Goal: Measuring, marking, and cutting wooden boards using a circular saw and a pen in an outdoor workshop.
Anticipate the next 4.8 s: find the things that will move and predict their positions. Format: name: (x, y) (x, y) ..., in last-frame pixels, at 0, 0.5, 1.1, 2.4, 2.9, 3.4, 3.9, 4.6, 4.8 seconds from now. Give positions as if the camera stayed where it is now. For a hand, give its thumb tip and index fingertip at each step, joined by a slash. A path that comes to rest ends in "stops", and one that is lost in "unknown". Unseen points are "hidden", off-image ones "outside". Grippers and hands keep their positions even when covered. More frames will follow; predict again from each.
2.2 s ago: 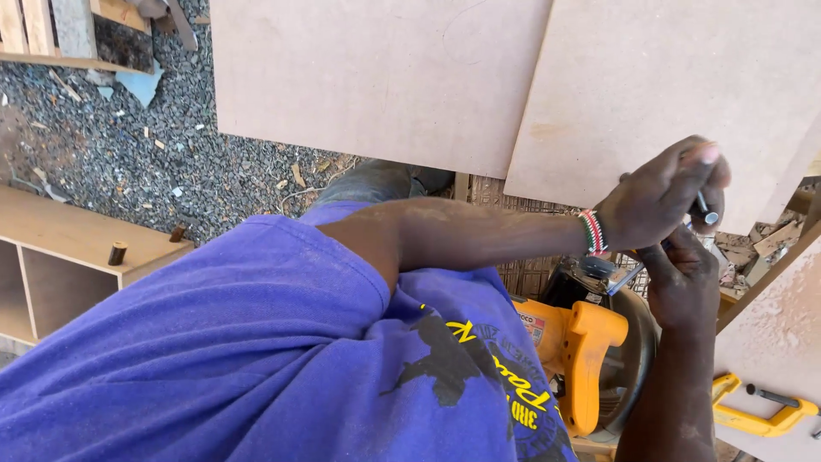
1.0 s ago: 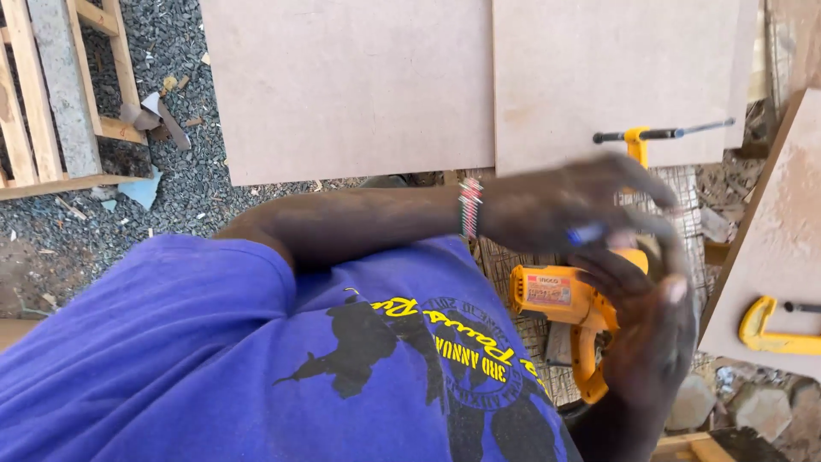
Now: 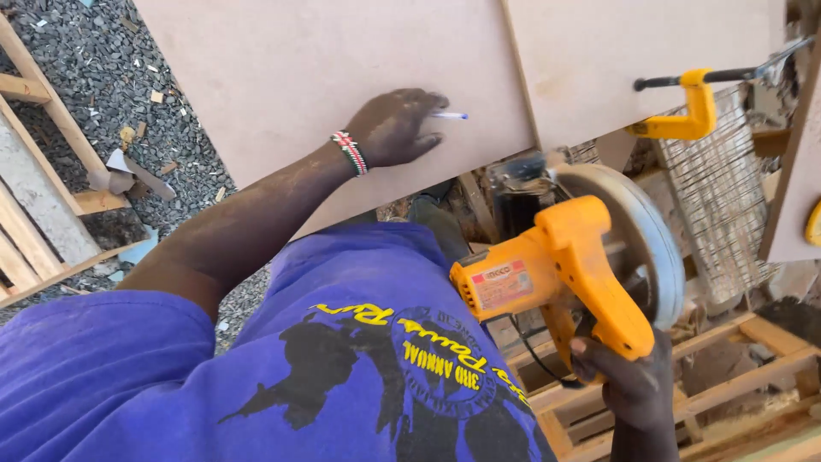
orange circular saw: (577, 263) (500, 235) (495, 241) (480, 217) (475, 199) (475, 180) (470, 184) (468, 174) (471, 166)
blue-capped pen: (449, 115) (443, 136) (419, 179) (434, 136) (435, 132) (433, 127) (420, 114) (415, 113) (417, 49)
left hand: (439, 138)/(444, 102) (439, 197)/(441, 106) (398, 177)/(424, 143) (431, 151)/(437, 108) (425, 136)/(419, 115) (425, 122)/(415, 113) (417, 118)/(436, 51) (407, 112)/(433, 51) (411, 64)/(425, 26)
right hand: (584, 346)/(575, 343) (496, 311)/(508, 315) (482, 310)/(493, 289) (467, 291)/(470, 289) (463, 277)/(466, 274) (463, 260)/(468, 255) (442, 266)/(449, 256) (436, 251)/(452, 245) (442, 248)/(448, 224)

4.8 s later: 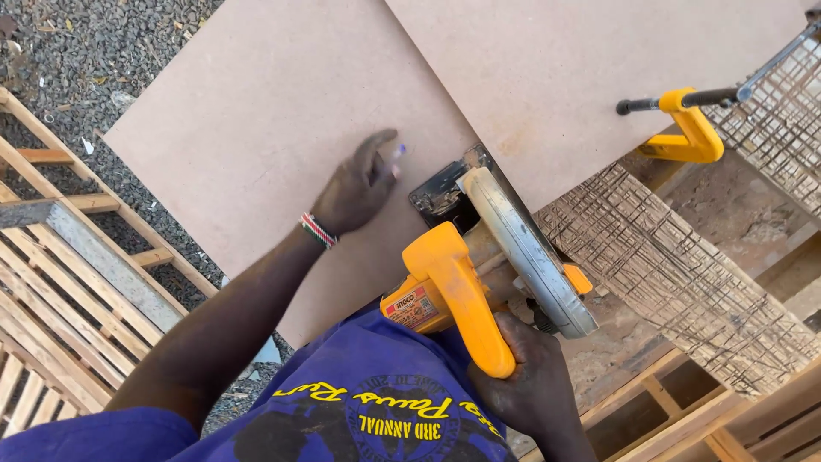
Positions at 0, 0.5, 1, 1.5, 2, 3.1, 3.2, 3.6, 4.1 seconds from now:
orange circular saw: (477, 261) (472, 263) (460, 247) (435, 224) (408, 186) (312, 109) (305, 103) (275, 72) (272, 27)
blue-capped pen: (395, 155) (212, 23) (227, 44) hidden hidden (261, 36) (261, 34) (259, 34) (234, 40)
left hand: (394, 171)/(394, 133) (207, 43)/(208, 32) (225, 45)/(229, 62) (246, 62)/(224, 83) (256, 53)/(239, 87) (326, 79)/(220, 24) (328, 74)/(218, 25) (315, 56)/(220, 23) (263, 49)/(218, 67)
right hand: (473, 361)/(473, 329) (470, 356)/(474, 340) (470, 334)/(469, 326) (446, 301)/(451, 298) (426, 261)/(426, 246) (338, 170)/(341, 159) (330, 160)/(333, 151) (298, 125)/(304, 111) (278, 79)/(280, 55)

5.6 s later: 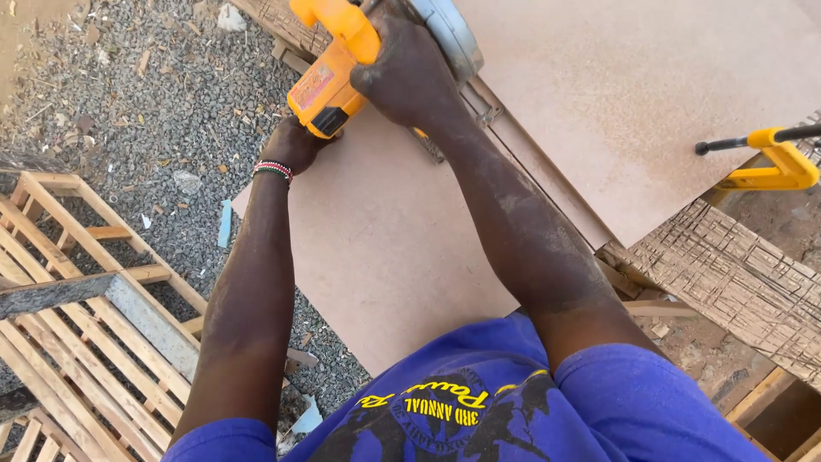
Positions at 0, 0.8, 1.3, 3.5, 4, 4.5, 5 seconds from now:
orange circular saw: (375, 49) (347, 36) (635, 369) hidden hidden hidden hidden
blue-capped pen: hidden (329, 120) (299, 132) hidden hidden hidden (148, 392)
pale square wooden board: (391, 218) (401, 229) (375, 236) (330, 459) (291, 441) (230, 425) (206, 375)
left hand: (339, 132)/(330, 109) (350, 133)/(329, 115) (322, 150)/(310, 153) unknown
right hand: (358, 70)/(364, 53) (351, 83)/(363, 77) (679, 423)/(657, 348) (425, 401)/(434, 377) (404, 421)/(385, 417) (341, 398)/(326, 393) (287, 394)/(290, 382)

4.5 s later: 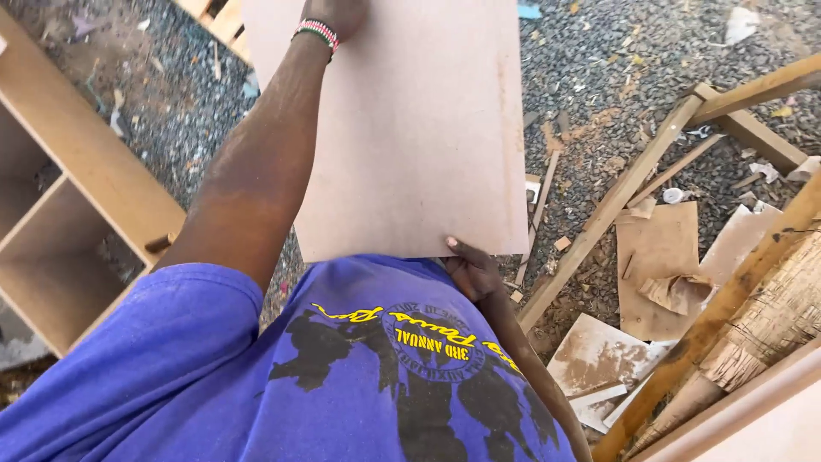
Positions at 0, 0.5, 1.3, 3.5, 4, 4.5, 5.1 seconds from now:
blue-capped pen: hidden outside (595, 172) hidden hidden hidden outside
pale square wooden board: (404, 115) (457, 84) (744, 353) hidden hidden outside outside
right hand: (445, 245)/(440, 222) (443, 184)/(449, 181) (588, 416)/(626, 417) unknown

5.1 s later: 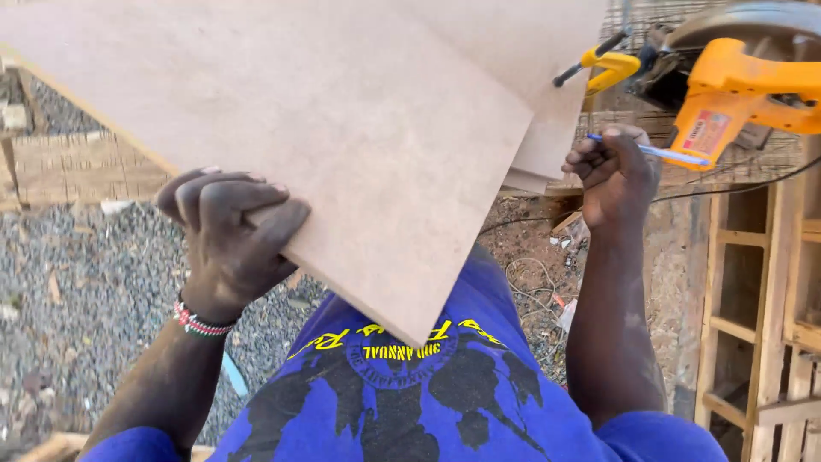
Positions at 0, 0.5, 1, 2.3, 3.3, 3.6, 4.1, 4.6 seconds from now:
blue-capped pen: (652, 150) (592, 98) (585, 90) (482, 257) (501, 246) (463, 230) (312, 164) (270, 184)
pale square wooden board: (314, 122) (410, 118) (378, 115) (368, 122) (362, 144) (301, 136) (118, 186) (57, 148)
left hand: (318, 214)/(304, 212) (361, 233)/(381, 207) (342, 242)/(358, 216) (339, 238)/(363, 215) (343, 235)/(360, 215) (296, 233)/(314, 215) (178, 287)/(171, 261) (144, 265)/(94, 233)
right hand: (609, 133)/(610, 138) (553, 83)/(556, 83) (541, 79)/(547, 77) (440, 256)/(439, 255) (461, 227)/(463, 227) (427, 209)/(413, 203) (261, 185)/(245, 160) (224, 198)/(234, 207)

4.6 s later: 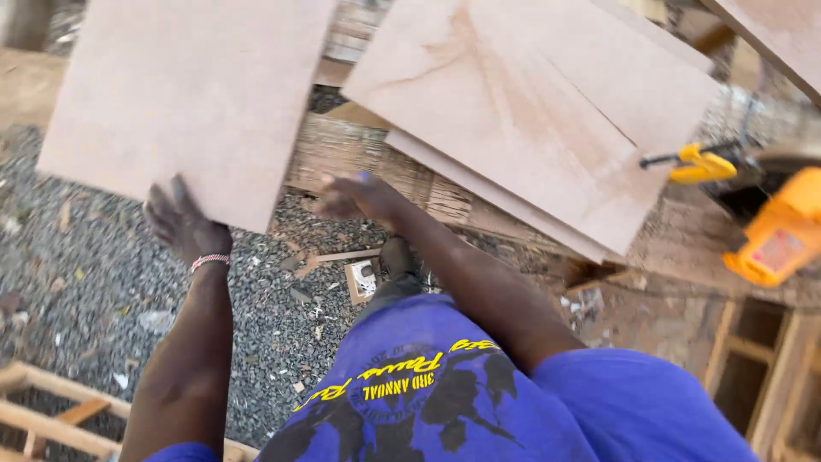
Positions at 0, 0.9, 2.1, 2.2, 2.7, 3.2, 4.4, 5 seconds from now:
blue-capped pen: (362, 177) (724, 110) (735, 192) (741, 180) (764, 238) (694, 263) (681, 118) hidden
yellow C-clamp: (703, 164) (703, 164) (709, 159) (716, 149) (724, 244) (690, 237) (706, 234) (706, 234)
pale square wooden board: (186, 90) (321, 122) stops
stained rectangular wooden board: (532, 103) (532, 103) (532, 103) (532, 103) (532, 103) (532, 103) outside outside
left hand: (208, 219)/(176, 176) (561, 214)/(554, 163) (707, 113)/(707, 120) (669, 161)/(678, 147) (633, 263)/(643, 194) (615, 258)/(646, 211) (627, 179)/(652, 124) (518, 247)/(520, 236)
right hand: (323, 179)/(318, 189) (702, 90)/(745, 92) (708, 169)/(717, 174) (719, 157)/(730, 165) (747, 217)/(738, 224) (689, 244)/(722, 223) (619, 91)/(601, 64) outside

